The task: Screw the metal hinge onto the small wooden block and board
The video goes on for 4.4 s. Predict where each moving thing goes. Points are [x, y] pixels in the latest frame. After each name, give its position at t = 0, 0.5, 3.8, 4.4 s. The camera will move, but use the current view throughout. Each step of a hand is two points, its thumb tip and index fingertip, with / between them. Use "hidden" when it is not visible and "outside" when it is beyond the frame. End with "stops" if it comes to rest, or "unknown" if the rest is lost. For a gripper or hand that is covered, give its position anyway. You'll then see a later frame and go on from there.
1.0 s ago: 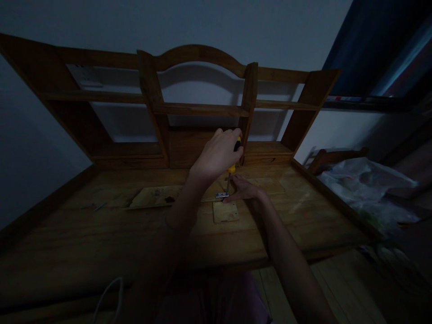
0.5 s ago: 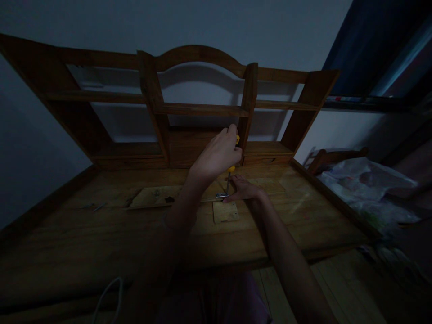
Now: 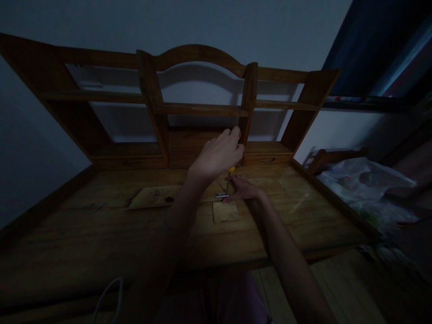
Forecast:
yellow and black screwdriver: [232, 166] [232, 163] [239, 192] [240, 190]
small wooden block: [225, 212] [225, 212] [225, 223] [225, 221]
left hand: [238, 145]/[241, 141] [242, 153]/[236, 144] [217, 210]/[217, 207] [218, 207]/[217, 201]
right hand: [225, 203]/[226, 181] [224, 203]/[226, 181] [241, 195]/[238, 186] [239, 195]/[242, 184]

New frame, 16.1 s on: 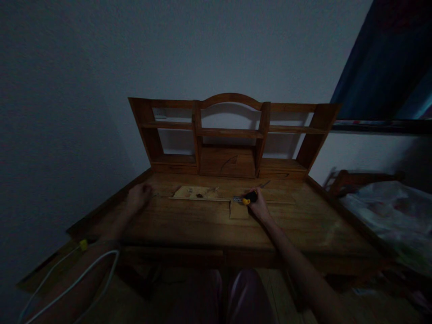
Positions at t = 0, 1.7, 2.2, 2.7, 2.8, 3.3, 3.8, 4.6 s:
left hand: [153, 189]/[152, 189] [194, 175]/[197, 177] [234, 189]/[235, 188] [236, 194]/[237, 194] [236, 195]/[237, 194] [238, 198]/[239, 198] stops

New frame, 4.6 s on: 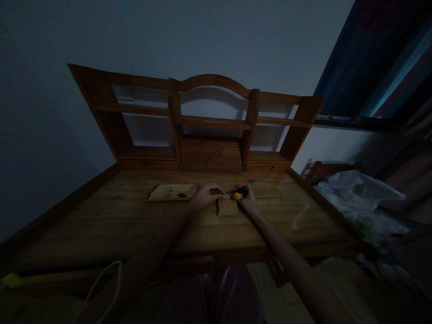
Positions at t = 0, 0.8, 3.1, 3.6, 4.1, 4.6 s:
yellow and black screwdriver: [240, 193] [240, 194] hidden [246, 171] [245, 171] [242, 173]

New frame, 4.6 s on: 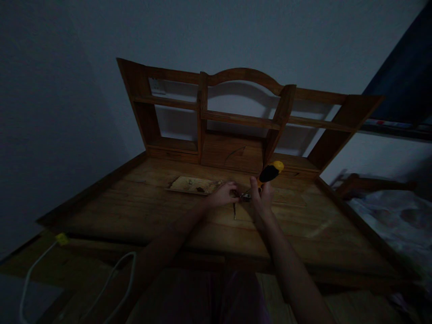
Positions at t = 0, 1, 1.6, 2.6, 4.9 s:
yellow and black screwdriver: [266, 176] [269, 175] [261, 170] [253, 166] [250, 171]
left hand: [241, 200]/[240, 197] [243, 200]/[241, 197] [242, 199]/[239, 197] [273, 155]/[264, 155] [261, 161]/[257, 155]
right hand: [252, 180]/[253, 183] [260, 173]/[259, 166] [256, 175]/[250, 169] [247, 178]/[251, 171] [251, 209]/[254, 208]

